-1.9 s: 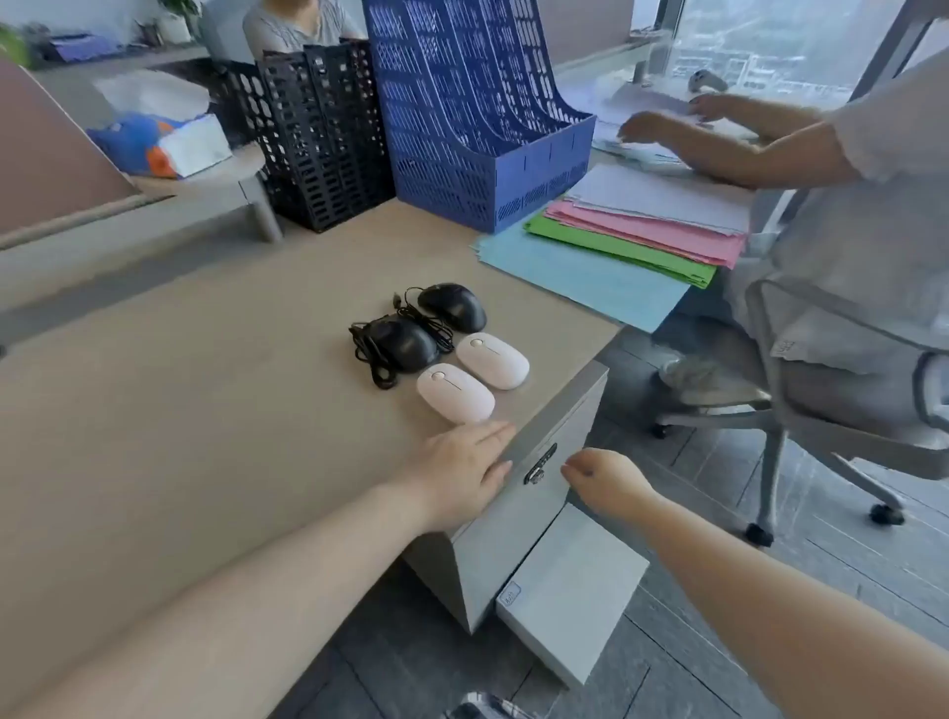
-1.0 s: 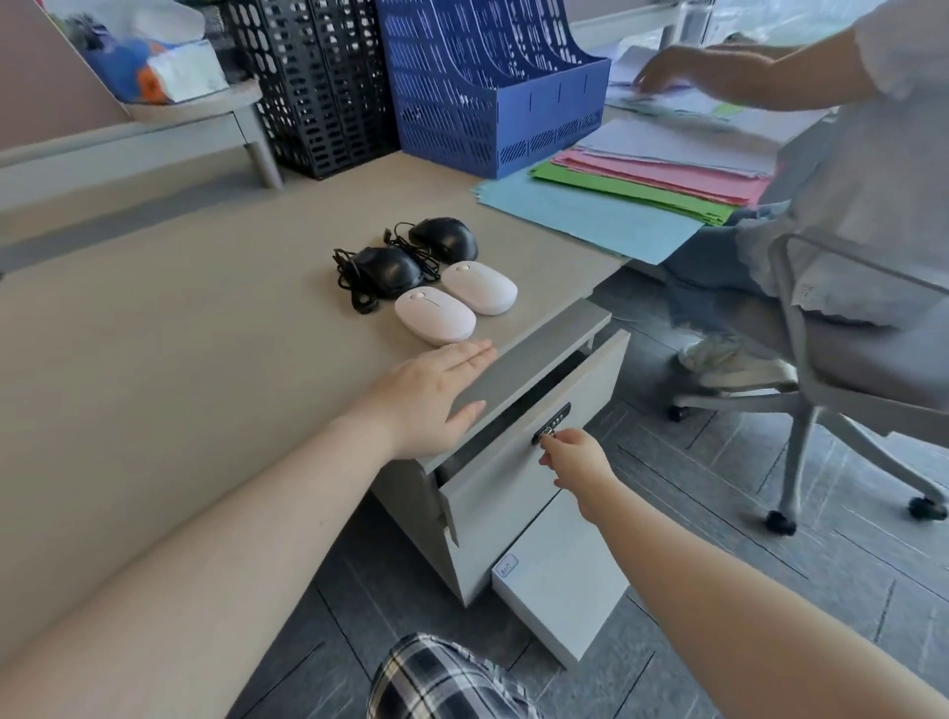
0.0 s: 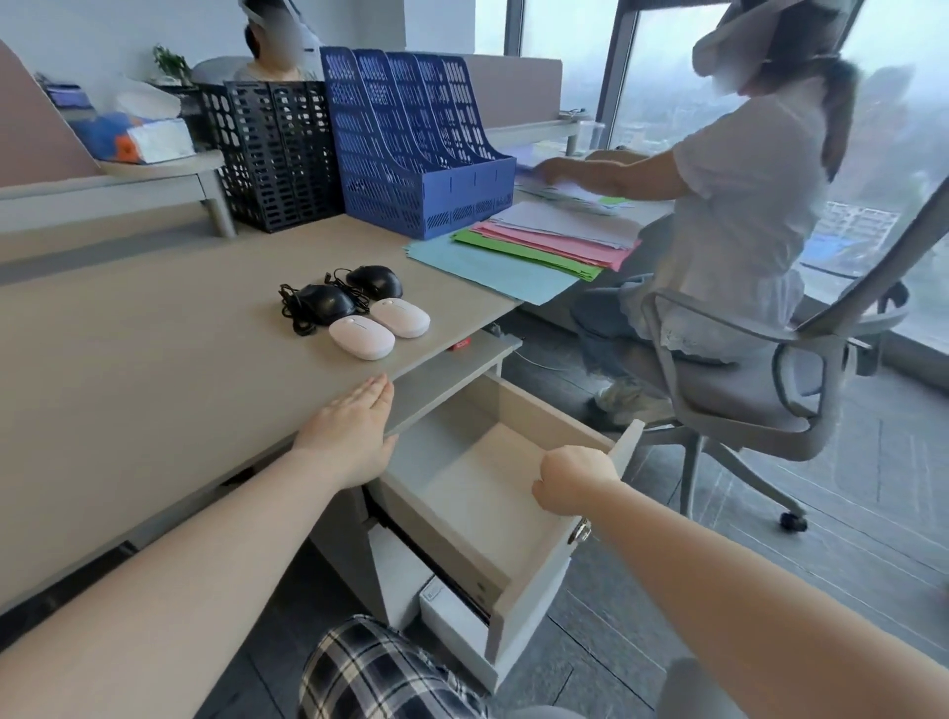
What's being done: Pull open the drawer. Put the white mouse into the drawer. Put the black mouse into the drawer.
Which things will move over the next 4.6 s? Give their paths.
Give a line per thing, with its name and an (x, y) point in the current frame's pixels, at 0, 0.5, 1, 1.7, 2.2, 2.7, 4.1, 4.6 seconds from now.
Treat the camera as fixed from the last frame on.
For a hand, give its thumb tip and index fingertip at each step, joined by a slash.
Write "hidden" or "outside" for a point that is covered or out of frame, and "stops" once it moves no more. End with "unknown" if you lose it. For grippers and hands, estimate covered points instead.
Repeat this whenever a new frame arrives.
beige cabinet drawer: (571, 531) (597, 534) stops
white wireless mouse: (362, 336) (362, 336) (367, 333) (438, 355) (477, 440) (466, 476) stops
white wireless mouse: (399, 317) (399, 317) (399, 316) (492, 334) (511, 427) (485, 453) stops
left hand: (398, 423)/(388, 369) (391, 401)/(381, 374) (393, 346)/(359, 323) (475, 371)/(411, 312) (512, 451)/(457, 404) (493, 476)/(440, 437) (365, 315)/(336, 277) (357, 314)/(342, 291)
right hand: (542, 477)/(559, 492) (515, 441)/(533, 462) (403, 323)/(411, 300) (489, 349)/(501, 321) (507, 442)/(522, 402) (483, 474)/(491, 431) (378, 300)/(392, 278) (347, 289)/(358, 262)

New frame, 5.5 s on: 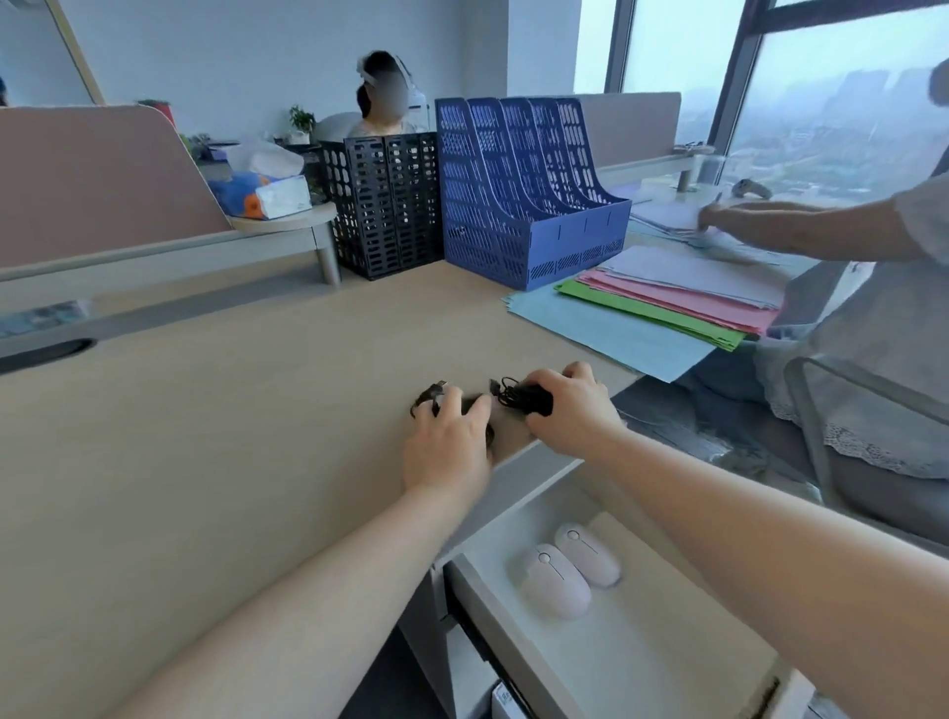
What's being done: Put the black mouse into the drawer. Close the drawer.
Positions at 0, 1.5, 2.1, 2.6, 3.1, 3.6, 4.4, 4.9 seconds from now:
beige cabinet drawer: (787, 700) (787, 700) (787, 700) (787, 700) outside (718, 695) (562, 553) (540, 519)
black wired mouse: (461, 409) (621, 671) (638, 686) (637, 698) (636, 700) (636, 700) (636, 700) hidden
black wired mouse: (537, 397) (658, 616) (669, 631) (678, 639) (678, 648) (678, 648) (678, 648) hidden
left hand: (476, 439)/(484, 397) (673, 713)/(629, 632) (646, 688)/(639, 641) (627, 694)/(631, 642) (647, 630)/(614, 578) (574, 477)/(554, 421) (547, 414)/(530, 382) (543, 410)/(531, 379)
right hand: (535, 410)/(523, 378) (649, 643)/(637, 600) (661, 646)/(630, 602) (663, 630)/(642, 598) (799, 651)/(782, 588) (742, 590)/(757, 559) (623, 500)/(611, 494) (597, 499)/(591, 470)

